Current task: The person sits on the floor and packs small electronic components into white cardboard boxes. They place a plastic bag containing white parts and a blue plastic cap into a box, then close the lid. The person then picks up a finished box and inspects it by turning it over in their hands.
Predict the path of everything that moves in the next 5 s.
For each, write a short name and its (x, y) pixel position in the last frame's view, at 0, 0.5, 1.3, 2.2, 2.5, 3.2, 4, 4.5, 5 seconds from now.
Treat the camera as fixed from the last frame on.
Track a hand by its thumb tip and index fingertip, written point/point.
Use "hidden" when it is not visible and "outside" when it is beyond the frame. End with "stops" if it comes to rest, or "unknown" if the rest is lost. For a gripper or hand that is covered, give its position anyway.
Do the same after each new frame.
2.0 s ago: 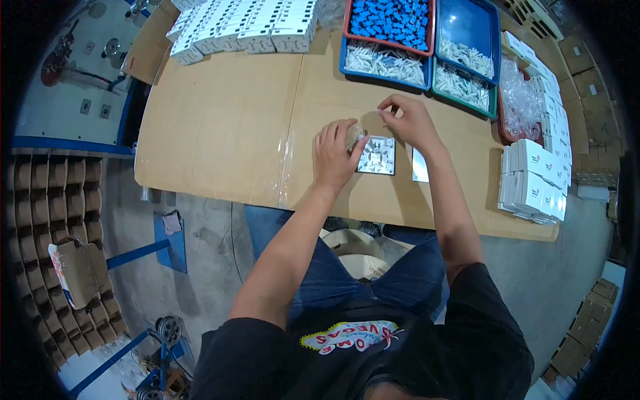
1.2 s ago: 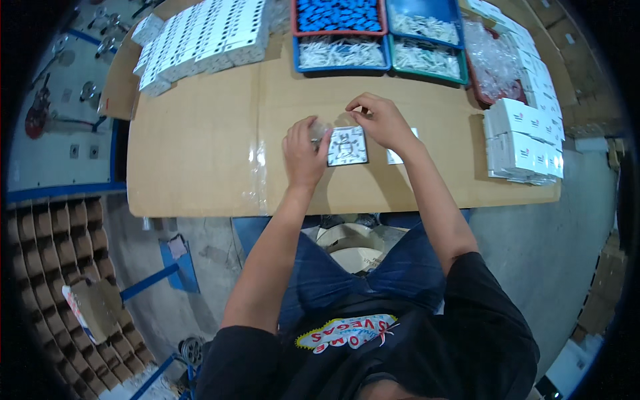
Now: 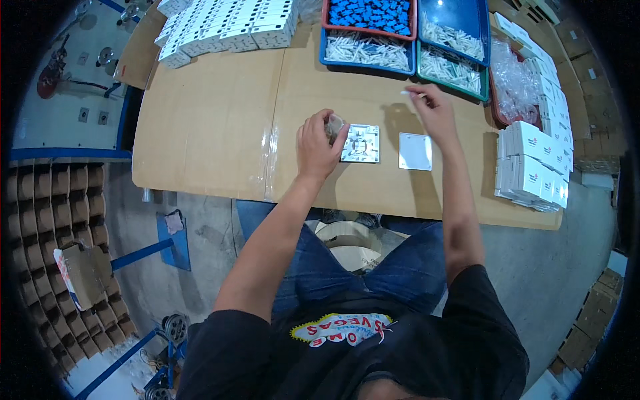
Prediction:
small white plastic stick: (409, 93) (337, 116) hidden hidden hidden hidden hidden hidden hidden
right hand: (409, 97)/(409, 91) (343, 121)/(343, 115) (334, 121)/(332, 122) (346, 126)/(347, 123) (379, 83)/(377, 79) (446, 32)/(444, 28) (355, 108)/(356, 103) (348, 114)/(349, 110) (388, 58)/(388, 55)

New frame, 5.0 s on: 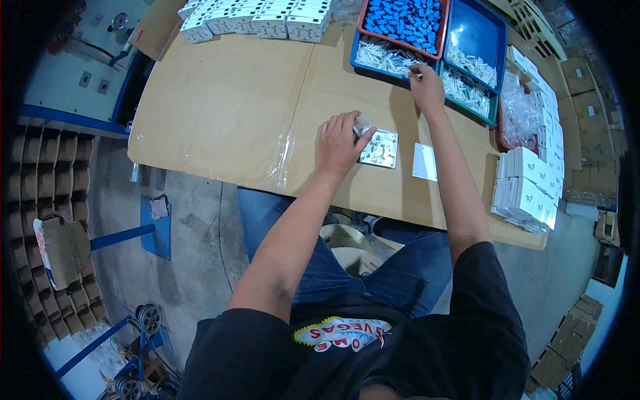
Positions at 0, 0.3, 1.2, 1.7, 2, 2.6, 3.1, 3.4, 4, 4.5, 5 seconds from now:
small clear plastic bag: (361, 125) (362, 126) (357, 126) (357, 126) (357, 124) (387, 162) (418, 231) (442, 241) (487, 243) (512, 246) (504, 241)
small white plastic stick: hidden hidden hidden hidden hidden (469, 135) (453, 230) hidden hidden hidden hidden
left hand: (373, 132)/(357, 115) (373, 131)/(357, 116) (368, 131)/(353, 115) (368, 130)/(352, 115) (369, 128)/(353, 114) (372, 129)/(408, 143) (407, 194)/(442, 222) (431, 189)/(461, 220) (503, 201)/(499, 221) (526, 212)/(518, 233) (508, 235)/(506, 232)
right hand: (410, 72)/(411, 69) (410, 68)/(411, 68) (396, 108)/(397, 106) (450, 93)/(452, 92) (459, 90)/(460, 89) (479, 153)/(481, 142) (476, 230)/(476, 218) (470, 238)/(471, 230) (506, 250)/(498, 249) (529, 251)/(521, 245) (520, 247)/(514, 239)

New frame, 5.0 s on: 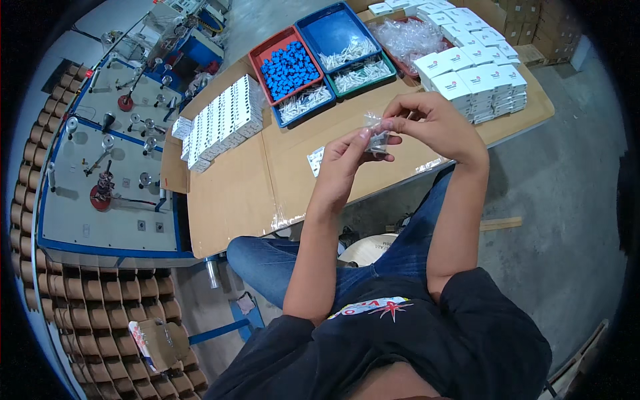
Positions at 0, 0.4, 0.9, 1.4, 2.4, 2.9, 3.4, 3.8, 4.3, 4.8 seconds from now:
small clear plastic bag: (376, 135) (334, 152) (287, 160) (300, 150) (320, 147) (312, 149) (309, 153) stops
left hand: (366, 129)/(388, 128) (321, 149)/(347, 144) (275, 162)/(301, 152) (292, 155)/(306, 148) (317, 154)/(316, 141) (309, 150)/(310, 146) (301, 152)/(302, 149) stops
right hand: (386, 124)/(387, 125) (340, 140)/(343, 136) (289, 156)/(295, 151) (305, 144)/(309, 136) (330, 146)/(332, 142) (321, 145)/(316, 138) (314, 145)/(317, 143) stops

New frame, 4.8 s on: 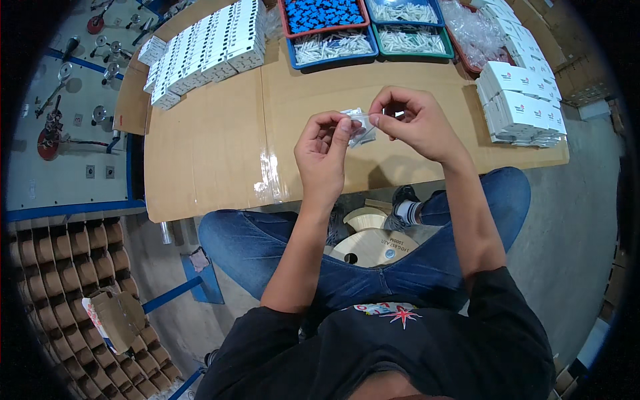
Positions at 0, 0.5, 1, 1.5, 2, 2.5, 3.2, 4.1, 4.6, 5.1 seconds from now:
small clear plastic bag: (361, 128) (364, 129) (364, 130) (362, 130) (363, 129) (358, 112) (346, 135) (350, 129) stops
left hand: (346, 122)/(345, 115) (353, 124)/(352, 117) (355, 125)/(354, 117) (356, 126)/(355, 119) (355, 126)/(356, 119) (330, 110)/(340, 105) (339, 138)/(338, 128) (345, 137)/(340, 131) (349, 135)/(339, 130) (351, 134)/(341, 131)
right hand: (373, 120)/(374, 118) (370, 120)/(370, 117) (367, 124)/(368, 121) (366, 125)/(367, 121) (364, 124)/(366, 122) (373, 106)/(362, 105) (359, 132)/(353, 128) (361, 130)/(360, 126) stops

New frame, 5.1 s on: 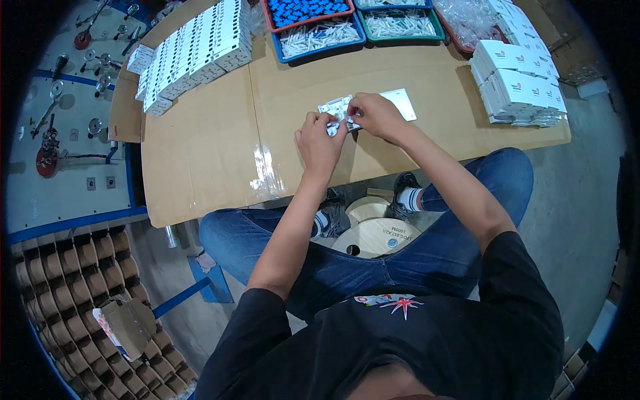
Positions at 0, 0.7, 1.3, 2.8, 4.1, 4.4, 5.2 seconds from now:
left hand: (344, 124)/(334, 121) (341, 129)/(338, 121) (344, 136)/(340, 123) (286, 112)/(272, 105) stops
right hand: (354, 117)/(353, 115) (353, 122)/(346, 116) (354, 119)/(350, 115) (349, 29)/(344, 17) outside outside outside

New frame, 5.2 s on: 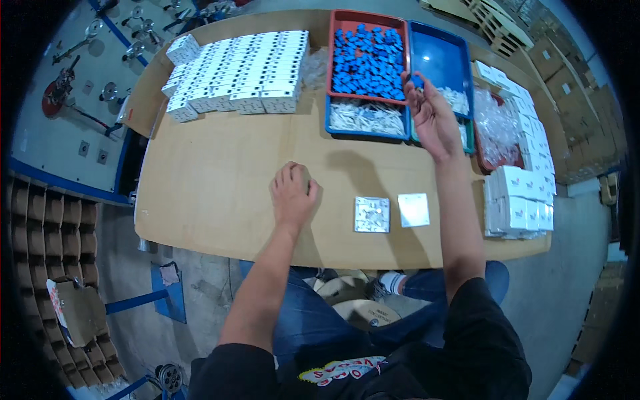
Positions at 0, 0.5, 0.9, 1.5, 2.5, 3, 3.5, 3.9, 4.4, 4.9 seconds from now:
small clear plastic bag: (372, 215) (372, 215) (372, 215) (372, 215) (372, 215) (372, 215) (372, 215) (372, 215) (372, 215) (388, 220)
square white box base: (372, 215) (372, 215) (372, 215) (372, 215) (372, 215) (372, 215) (372, 215) (372, 215) (372, 214) (394, 238)
flat square white lid: (414, 210) (414, 210) (414, 210) (414, 210) (414, 210) (414, 210) (414, 210) (414, 210) (417, 204) (457, 199)
small blue plastic cap: (417, 81) (433, 163) (417, 175) (367, 206) (361, 201) (360, 201) (360, 201) (360, 201) (360, 201) hidden
left hand: (311, 181)/(301, 168) (307, 178)/(299, 167) (307, 179)/(299, 168) (308, 177)/(299, 166) (308, 177)/(299, 166) (307, 177)/(299, 166) (308, 172)/(297, 163) (330, 196)/(320, 176) (363, 226)/(347, 186) (359, 236)/(377, 212)
right hand: (428, 84)/(413, 74) (447, 162)/(427, 147) (428, 175)/(411, 162) (369, 211)/(369, 198) (362, 208)/(362, 197) (363, 213)/(362, 200) (386, 200)/(388, 182) (409, 216)/(427, 210) (414, 200)/(423, 192) (461, 183)/(450, 176)

